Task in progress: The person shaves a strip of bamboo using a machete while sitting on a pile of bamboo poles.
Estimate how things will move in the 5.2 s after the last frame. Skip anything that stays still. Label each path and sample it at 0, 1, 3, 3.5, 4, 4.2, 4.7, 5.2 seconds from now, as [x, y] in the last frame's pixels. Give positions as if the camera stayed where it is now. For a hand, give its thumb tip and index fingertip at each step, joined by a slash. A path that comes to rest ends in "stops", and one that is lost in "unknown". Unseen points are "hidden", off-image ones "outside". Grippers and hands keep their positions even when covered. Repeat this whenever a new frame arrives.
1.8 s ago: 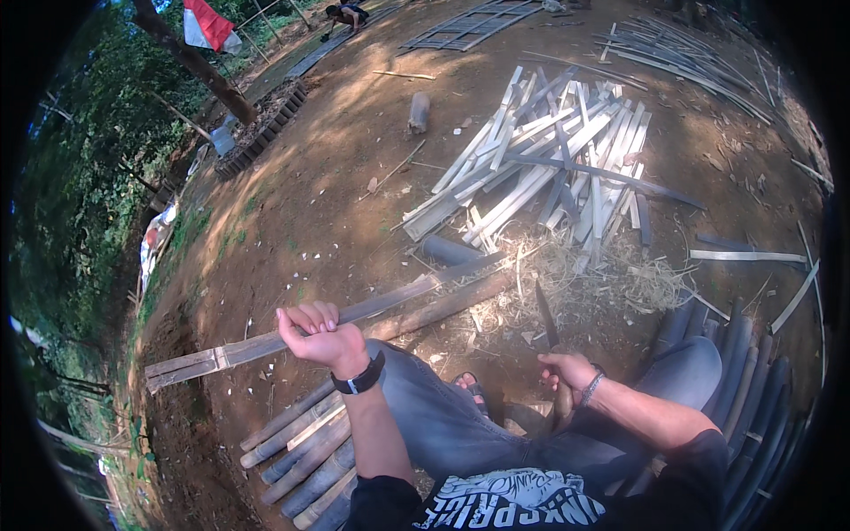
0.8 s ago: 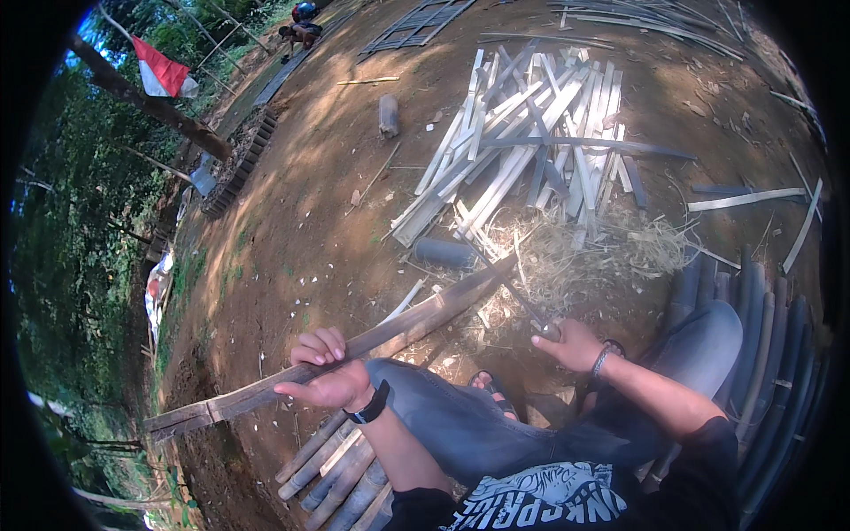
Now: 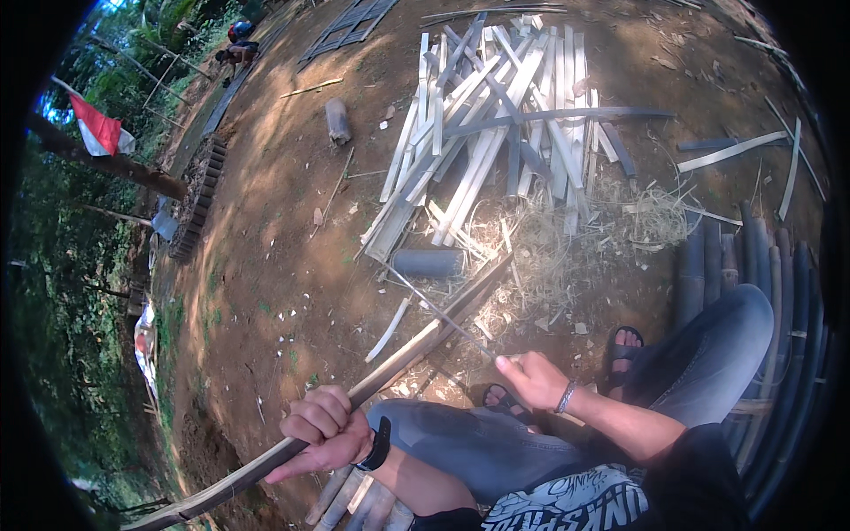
long bamboo strip: [356, 394] [357, 392] [359, 389] [353, 388] [343, 410] [343, 421] [338, 409] [338, 406]
machete: [449, 321] [437, 323] [429, 319] [425, 325] [402, 350] [409, 359] [457, 322] [422, 335]
left hand: [266, 478]/[315, 440] [262, 476]/[310, 439] [262, 476]/[311, 438] [255, 469]/[303, 433] [246, 515]/[291, 471] [248, 517]/[294, 474] [234, 506]/[286, 462] [228, 500]/[280, 462]
right hand: [498, 359]/[520, 388] [486, 357]/[507, 386] [484, 353]/[511, 383] [468, 357]/[498, 383] [462, 392]/[491, 412] [462, 396]/[494, 416] [483, 363]/[503, 397] [471, 359]/[500, 386]

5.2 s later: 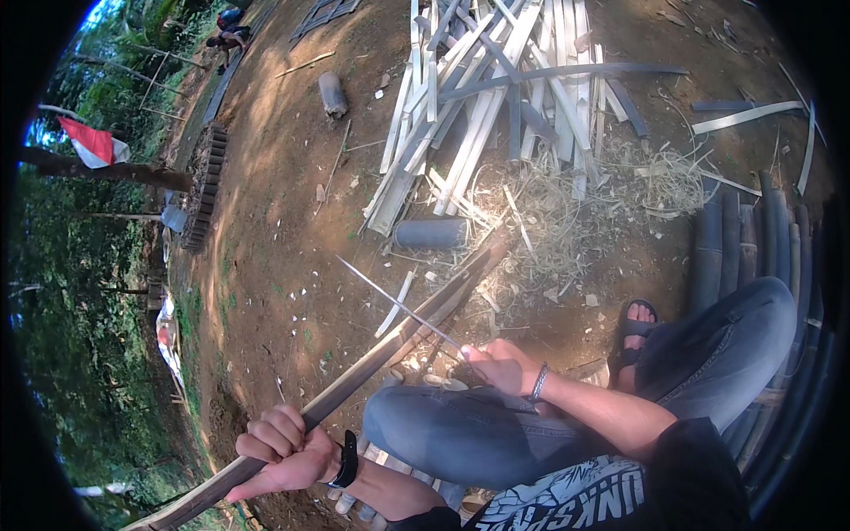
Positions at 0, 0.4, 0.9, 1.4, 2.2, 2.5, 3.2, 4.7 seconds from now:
long bamboo strip: [325, 402] [332, 391] [323, 408] [320, 403] [316, 401] [325, 396] [330, 373] [332, 355]
machete: [418, 319] [465, 294] [392, 332] [441, 309] [427, 305] [445, 301] [420, 305] [471, 285]
left hand: [228, 498]/[272, 460] [223, 493]/[267, 458] [230, 500]/[270, 463] [225, 497]/[267, 457] [220, 493]/[264, 454] [217, 493]/[264, 455] [208, 475]/[251, 444] [188, 455]/[236, 426]
right hand: [469, 342]/[501, 369] [484, 323]/[506, 357] [450, 363]/[483, 382] [470, 349]/[483, 370] [471, 340]/[494, 370] [478, 333]/[498, 365] [468, 331]/[494, 358] [488, 315]/[510, 344]

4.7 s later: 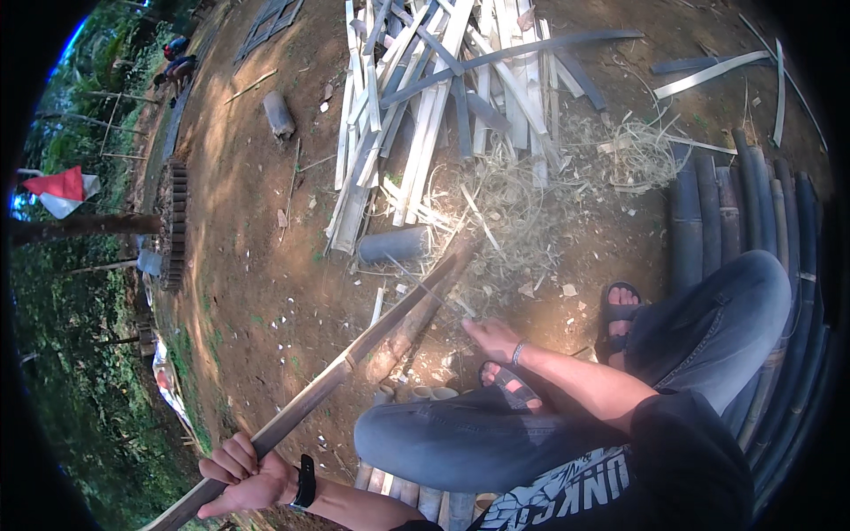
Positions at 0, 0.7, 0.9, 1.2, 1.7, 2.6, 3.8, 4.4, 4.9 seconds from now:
long bamboo strip: [305, 401] [316, 399] [314, 392] [316, 393] [315, 393] [321, 386] [268, 429] [310, 397] [274, 448]
machete: [438, 297] [446, 278] [448, 278] [459, 267] [440, 276] [453, 265] [431, 185] hidden [241, 421]
left hand: [200, 515]/[234, 484] [204, 519]/[237, 487] [200, 515]/[233, 483] [200, 517]/[233, 485] [201, 518]/[234, 486] [201, 528]/[231, 486] [199, 485]/[234, 455] [208, 475]/[213, 439] [225, 500]/[251, 464]
right hand: [460, 326]/[488, 350] [465, 308]/[489, 335] [464, 303]/[489, 328] [475, 295]/[496, 322] [465, 298]/[486, 324] [465, 289]/[492, 314] [519, 242]/[530, 227] unknown

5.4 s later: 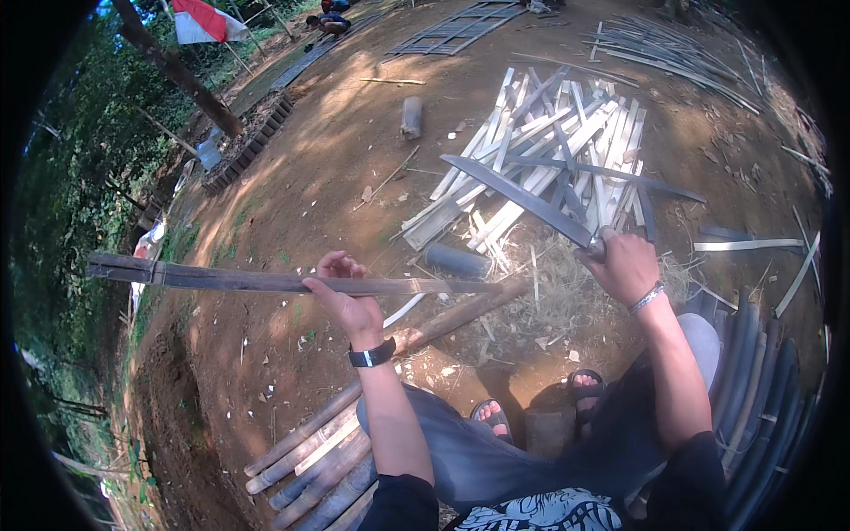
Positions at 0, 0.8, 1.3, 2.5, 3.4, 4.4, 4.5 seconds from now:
long bamboo strip: [332, 285] [346, 312] [363, 301] [359, 310] [373, 302] [388, 292] [388, 287]
machete: [542, 210] [478, 305] [447, 296] [432, 299] [468, 299] [483, 295] [494, 292]
left hand: [300, 283]/[335, 257] [301, 330]/[353, 320] [309, 323]/[362, 313] [308, 332]/[363, 322] [318, 322]/[375, 311] [312, 311]/[370, 306] [310, 311]/[367, 306]
right hand: [584, 254]/[605, 239] [489, 332]/[497, 367] [478, 337]/[487, 372] [461, 336]/[476, 375] [489, 331]/[491, 370] [497, 323]/[498, 356] [500, 317]/[498, 349]

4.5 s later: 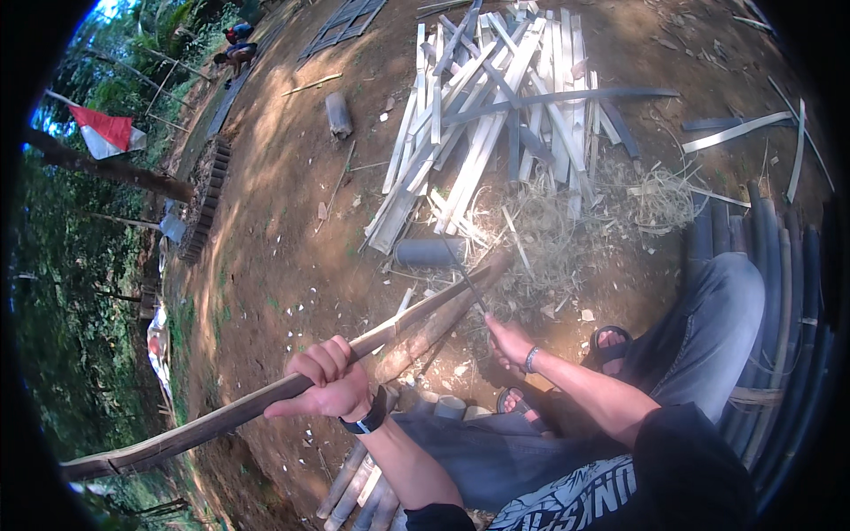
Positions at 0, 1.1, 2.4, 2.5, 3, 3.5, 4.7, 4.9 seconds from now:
long bamboo strip: [332, 360] [329, 357] [328, 356] [328, 359] [332, 352] [332, 351] [309, 385] [309, 387]
machete: [471, 288] [470, 296] [465, 291] [458, 294] [485, 283] [481, 283] [404, 319] [410, 310]
left hand: [263, 419]/[319, 387] [256, 410]/[310, 382] [251, 407]/[302, 381] [251, 406]/[302, 380] [251, 403]/[302, 378] [252, 404]/[305, 378] [273, 424]/[329, 387] [274, 426]/[328, 389]
right hand: [487, 314]/[496, 349] [488, 316]/[503, 349] [479, 315]/[493, 349] [475, 315]/[489, 350] [494, 312]/[504, 342] [494, 310]/[505, 340] [451, 352]/[479, 385] [453, 347]/[480, 384]

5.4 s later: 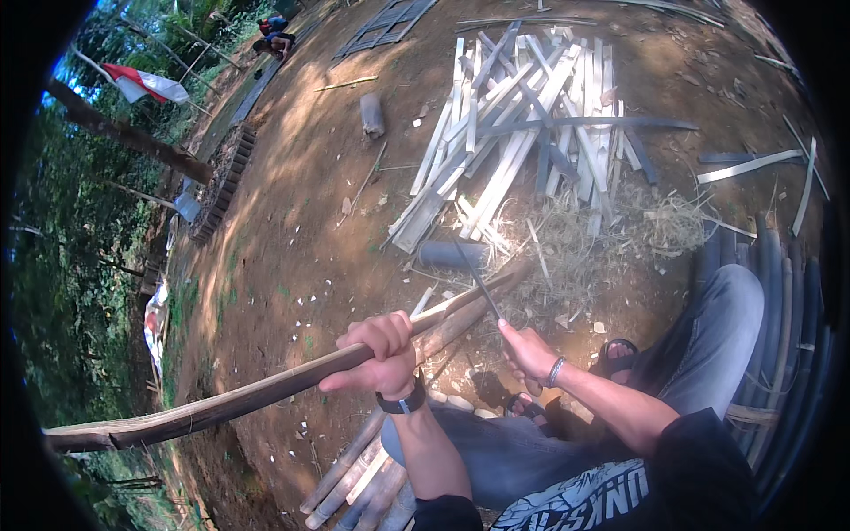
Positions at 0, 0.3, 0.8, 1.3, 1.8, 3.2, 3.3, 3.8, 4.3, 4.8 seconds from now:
long bamboo strip: [356, 353] [352, 351] [355, 348] [336, 350] [318, 328] [342, 350] [337, 346] [305, 320] stops
machete: [485, 292] [484, 293] [483, 287] [472, 308] [500, 288] [475, 293] [469, 278] [479, 257] [492, 252] [482, 295]
left hand: [314, 392]/[379, 356] [304, 386]/[369, 352] [312, 389]/[375, 355] [303, 375]/[371, 339] [304, 339]/[325, 300] [291, 369]/[346, 350] [291, 362]/[347, 344] [307, 319]/[362, 312] [307, 314]/[368, 308] [314, 312]/[371, 308]
right hand: [498, 323]/[518, 362] [497, 322]/[514, 363] [502, 324]/[517, 362] [507, 356]/[529, 351] [534, 327]/[559, 316] [515, 332]/[524, 375] [518, 327]/[521, 376] [521, 332]/[524, 372] [535, 316]/[532, 365] [524, 337]/[528, 382]

